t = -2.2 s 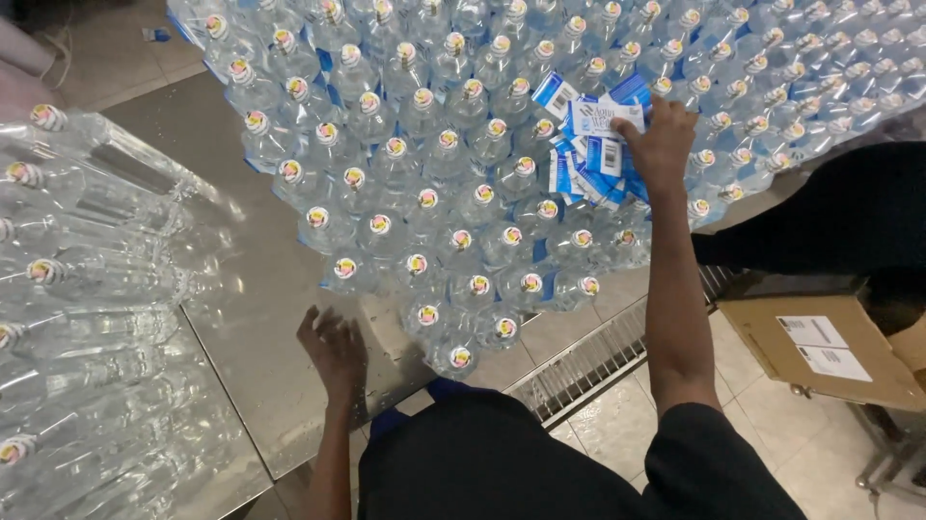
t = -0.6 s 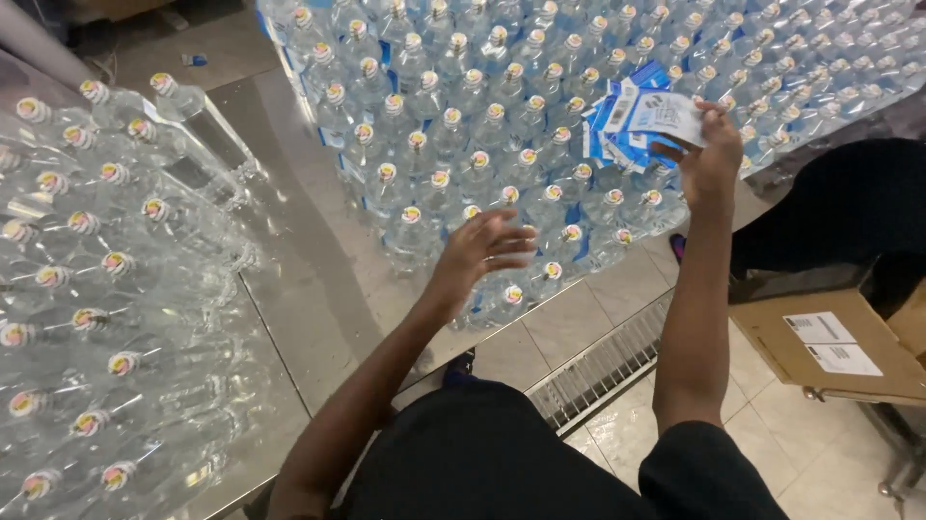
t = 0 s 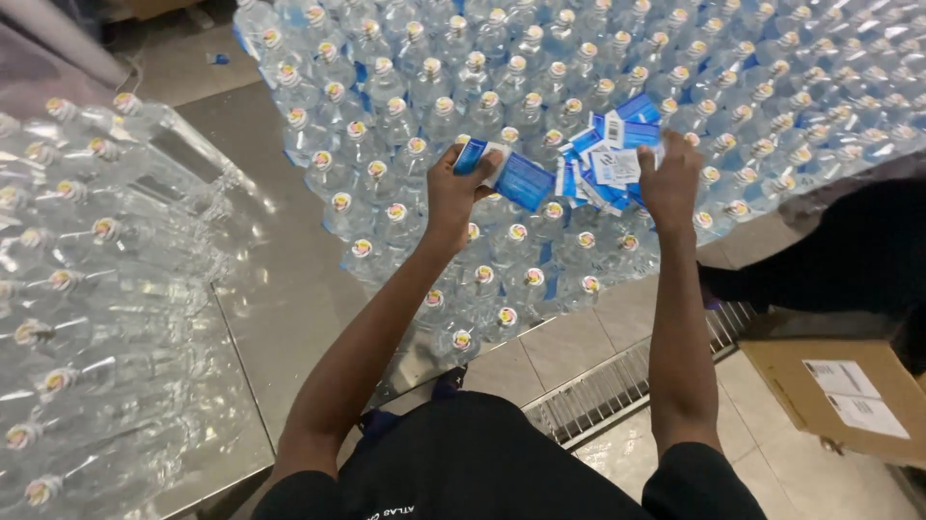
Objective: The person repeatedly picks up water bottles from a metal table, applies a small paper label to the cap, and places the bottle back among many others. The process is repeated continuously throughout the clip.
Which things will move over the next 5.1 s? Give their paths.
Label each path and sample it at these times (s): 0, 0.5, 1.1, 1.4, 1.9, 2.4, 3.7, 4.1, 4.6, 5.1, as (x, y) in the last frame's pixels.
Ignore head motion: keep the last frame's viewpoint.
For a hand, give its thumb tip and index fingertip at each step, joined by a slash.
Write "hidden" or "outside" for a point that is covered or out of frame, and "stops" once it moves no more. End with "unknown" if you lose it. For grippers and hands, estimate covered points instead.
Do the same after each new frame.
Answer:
blue and white sleeve label: (506, 173) (340, 309) (213, 380) (231, 384) (211, 389) (209, 396) (183, 404) (176, 420) (257, 385) (225, 336)
clear water bottle: (153, 188) (153, 188) (153, 188) (153, 188) (153, 188) (153, 188) (153, 188) (194, 261) (255, 324) (255, 324)
left hand: (498, 153)/(484, 155) (321, 322)/(321, 348) (170, 353)/(210, 375) (206, 359)/(245, 372) (171, 375)/(206, 373) (151, 408)/(208, 363) (151, 417)/(156, 391) (155, 405)/(153, 383) (227, 362)/(236, 339) (167, 314)/(200, 303)
right hand: (642, 147)/(661, 131) (356, 296)/(358, 281) (214, 397)/(222, 395) (218, 361)/(246, 371) (220, 389)/(232, 370) (214, 388)/(227, 387) (178, 289)/(190, 226) (186, 298)/(206, 234) (284, 353)/(299, 344) (255, 312)/(253, 304)

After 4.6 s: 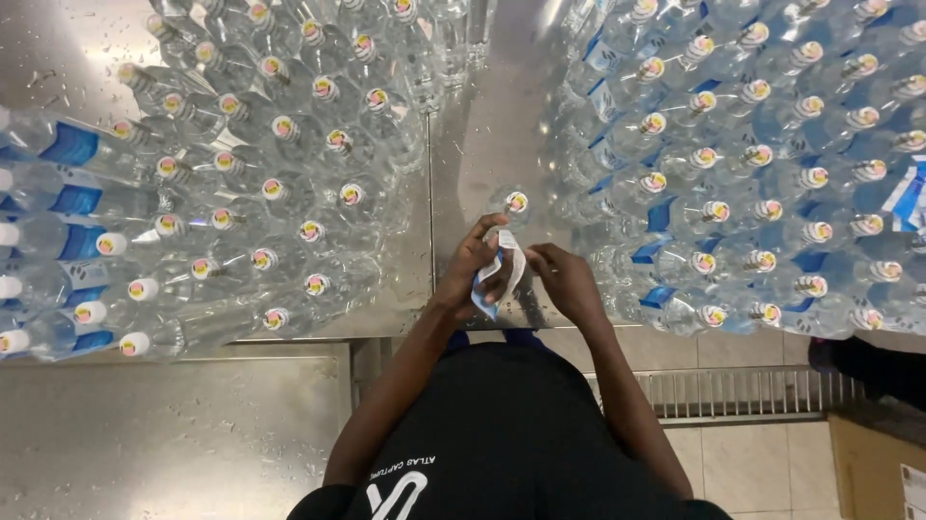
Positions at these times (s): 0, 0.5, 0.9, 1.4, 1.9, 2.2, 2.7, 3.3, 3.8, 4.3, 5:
blue and white sleeve label: (498, 272) (512, 218) (518, 201) (517, 215) (516, 216) (514, 219) (511, 223) (500, 222) (547, 248) hidden hidden
clear water bottle: (509, 214) (509, 214) (509, 214) (514, 210) (512, 210) (510, 211) (508, 213) (507, 209) (565, 247) (626, 247) (626, 247)
left hand: (496, 242)/(505, 222) (487, 177)/(502, 176) (514, 182)/(512, 171) (513, 172)/(509, 157) (496, 206)/(500, 178) (488, 210)/(493, 180) (482, 217)/(488, 189) (487, 230)/(488, 226) (532, 242)/(535, 243) (600, 232)/(598, 235) (560, 223)/(558, 216)
right hand: (527, 252)/(530, 248) (548, 206)/(540, 195) (544, 204)/(540, 197) (526, 184)/(523, 165) (539, 201)/(529, 178) (541, 206)/(530, 180) (541, 211)/(531, 182) (500, 216)/(507, 192) (555, 245)/(576, 236) (836, 225)/(854, 214) outside

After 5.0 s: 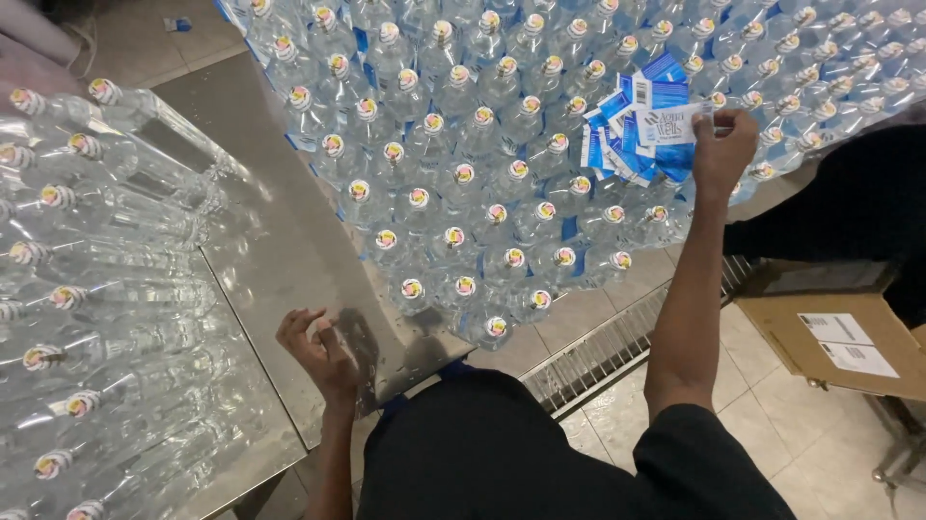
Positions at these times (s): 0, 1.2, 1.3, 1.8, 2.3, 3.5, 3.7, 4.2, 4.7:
blue and white sleeve label: (674, 124) (217, 414) (206, 415) (258, 425) (266, 475) (286, 399) (281, 400) (249, 438) (269, 422)
clear water bottle: (164, 133) (164, 133) (164, 133) (164, 133) (220, 167) (304, 312) stops
left hand: (315, 320)/(314, 312) (162, 393)/(214, 422) (144, 395)/(204, 415) (254, 419)/(255, 411) (271, 446)/(269, 428) (275, 376)/(271, 380) (279, 398)/(258, 372) (225, 438)/(238, 394) (270, 405)/(286, 411)
right hand: (698, 115)/(717, 114) (213, 369)/(250, 376) (197, 365)/(238, 375) (182, 172)/(184, 103) (210, 199)/(234, 144) (300, 388)/(307, 381) (292, 384)/(309, 379) (266, 415)/(270, 402) (281, 419)/(287, 404)

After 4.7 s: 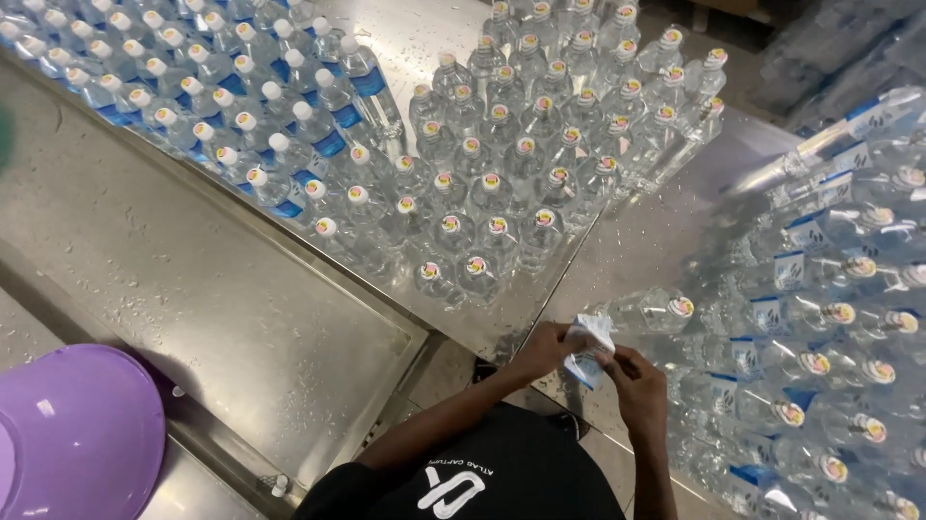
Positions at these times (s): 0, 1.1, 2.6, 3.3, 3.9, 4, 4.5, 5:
blue and white sleeve label: (589, 348) (695, 312) (653, 317) (641, 315) (632, 312) (636, 310) (634, 310) (683, 247)
clear water bottle: (648, 312) (648, 312) (662, 312) (658, 311) (650, 313) (653, 313) (647, 316) (688, 251)
left hand: (593, 339)/(587, 352) (704, 290)/(697, 285) (644, 292)/(652, 282) (629, 301)/(638, 285) (621, 300)/(627, 302) (621, 299)/(628, 300) (621, 301)/(627, 297) (576, 301)/(576, 286)
right hand: (599, 357)/(601, 352) (705, 332)/(690, 333) (700, 327)/(695, 303) (691, 330)/(689, 308) (656, 340)/(690, 309) (656, 336)/(694, 307) (617, 323)/(665, 308) (663, 249)/(724, 258)

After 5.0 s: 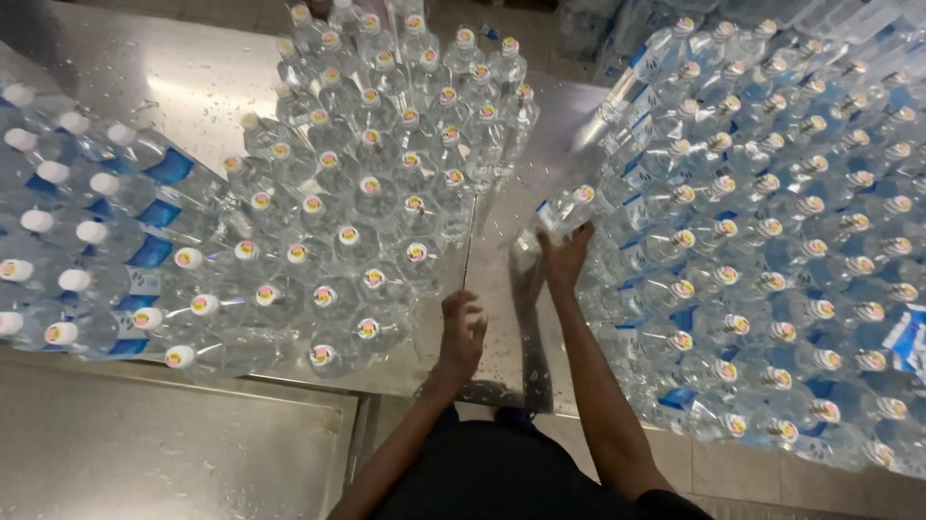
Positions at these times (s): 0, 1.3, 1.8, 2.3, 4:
left hand: (481, 314)/(475, 300) (116, 428)/(132, 401) (220, 377)/(235, 357) (342, 384)/(297, 374) (580, 379)/(569, 355)
right hand: (537, 228)/(588, 216) (542, 163)/(552, 149) unknown

